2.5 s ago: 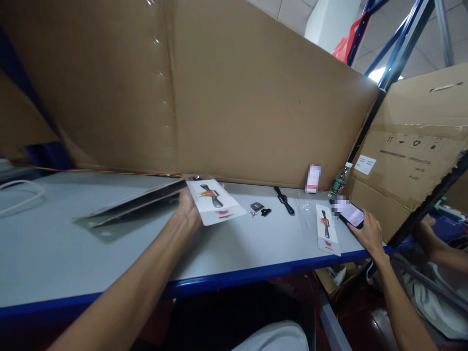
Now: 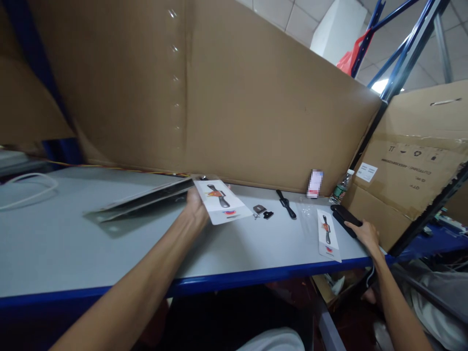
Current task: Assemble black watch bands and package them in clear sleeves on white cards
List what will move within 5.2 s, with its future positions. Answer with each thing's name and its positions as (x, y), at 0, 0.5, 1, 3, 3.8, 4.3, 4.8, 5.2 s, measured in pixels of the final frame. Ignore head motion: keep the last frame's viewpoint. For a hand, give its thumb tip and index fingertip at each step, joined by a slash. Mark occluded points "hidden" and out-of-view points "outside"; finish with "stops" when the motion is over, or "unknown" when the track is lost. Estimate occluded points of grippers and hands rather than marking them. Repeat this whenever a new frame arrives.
white watch card with yellow back: (221, 200) (222, 200) (224, 200) hidden hidden hidden hidden (328, 229)
right hand: (347, 221)/(359, 223) (343, 209)/(348, 210) (232, 227)/(221, 214) unknown

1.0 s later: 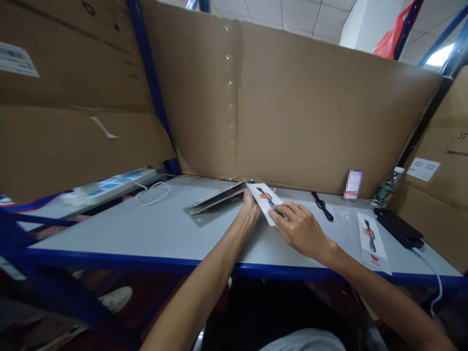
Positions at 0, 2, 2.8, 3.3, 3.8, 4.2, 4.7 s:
white watch card with yellow back: (267, 201) hidden hidden hidden hidden (370, 235) (371, 234)

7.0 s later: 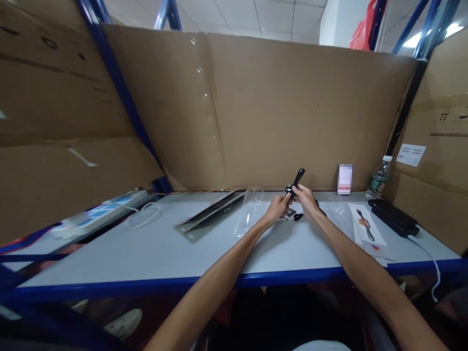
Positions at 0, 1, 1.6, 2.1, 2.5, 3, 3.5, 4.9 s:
black watch band: (294, 185) (293, 188) (289, 189) (289, 191) (290, 192) (290, 192) (289, 193) (290, 202)
left hand: (291, 190)/(290, 203) (285, 201)/(285, 202) (284, 197)/(287, 207) (284, 199)/(287, 208) (284, 199)/(286, 209) (283, 200)/(286, 209) (283, 200)/(286, 209) (286, 205)/(284, 212)
right hand: (291, 185)/(292, 191) (288, 197)/(289, 198) (294, 197)/(284, 195) (293, 199)/(282, 195) (294, 199)/(285, 195) (294, 200)/(283, 197) (295, 199)/(286, 195) (291, 205)/(290, 201)

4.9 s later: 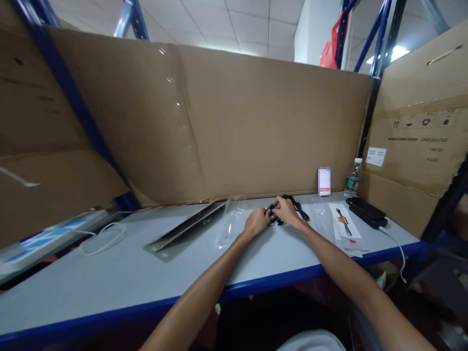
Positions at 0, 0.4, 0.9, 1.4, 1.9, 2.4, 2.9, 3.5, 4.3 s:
black watch band: (273, 207) (274, 206) (273, 205) (269, 202) (262, 205) (264, 207) (268, 209) stops
small black watch clip: hidden hidden hidden (279, 205) (290, 212) (289, 214) (287, 216) (289, 220) (287, 217)
left hand: (269, 210)/(268, 218) (269, 209)/(269, 217) (270, 208)/(268, 218) (265, 206)/(265, 216) (258, 212)/(257, 216) (258, 214)/(257, 216) (261, 214)/(258, 217) (265, 217)/(260, 216) (262, 214)/(260, 217)
right hand: (275, 210)/(273, 207) (273, 208)/(274, 204) (272, 208)/(276, 206) (278, 203)/(280, 204) (290, 210)/(291, 209) (287, 211)/(287, 211) (288, 212)/(286, 210) (286, 216)/(286, 219) (291, 211)/(288, 212)

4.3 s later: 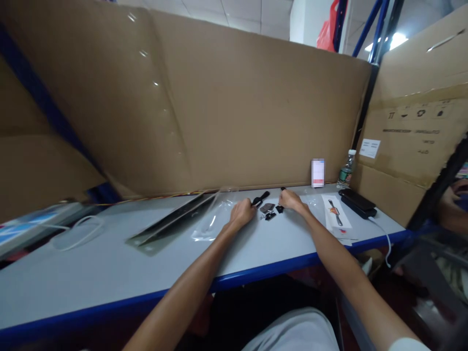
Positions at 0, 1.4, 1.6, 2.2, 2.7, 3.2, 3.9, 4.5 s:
black watch band: (260, 200) (286, 196) (285, 200) stops
white watch card with yellow back: (170, 217) (170, 217) (170, 217) (170, 217) (176, 213) (157, 196) (238, 167) (234, 183)
black watch band: hidden hidden hidden hidden hidden (170, 187) (243, 171) hidden
left hand: (254, 206)/(252, 209) (258, 201)/(262, 200) (255, 201)/(260, 199) (270, 206)/(272, 201) (184, 209)/(175, 210) (168, 196)/(167, 203) unknown
right hand: (284, 203)/(281, 203) (291, 201)/(286, 198) (290, 203)/(286, 202) (279, 197)/(277, 198) (278, 197)/(276, 199) (277, 197)/(275, 200) (250, 195)/(247, 194) (236, 200)/(243, 197)

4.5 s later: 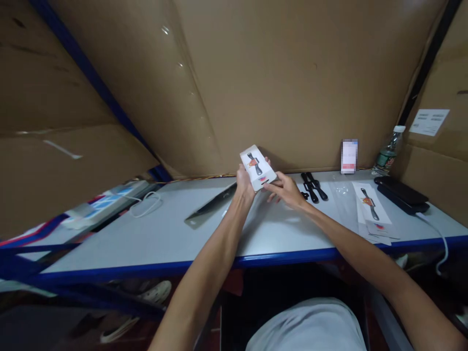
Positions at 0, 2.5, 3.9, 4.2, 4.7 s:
white watch card with yellow back: (257, 167) (286, 173) (377, 213) (372, 214) (336, 202)
clear plastic blister sleeve: hidden (241, 171) (256, 169) (259, 170) (261, 170)
black watch band: hidden (235, 170) (250, 170) (253, 170) (257, 170)
left hand: (244, 161)/(261, 154) (227, 169)/(235, 160) (236, 167)/(251, 159) (239, 166)/(254, 159) (244, 166)/(258, 161)
right hand: (261, 184)/(268, 181) (345, 172)/(342, 171) (396, 248)/(392, 241) (390, 235)/(385, 228) (325, 210)/(320, 213)

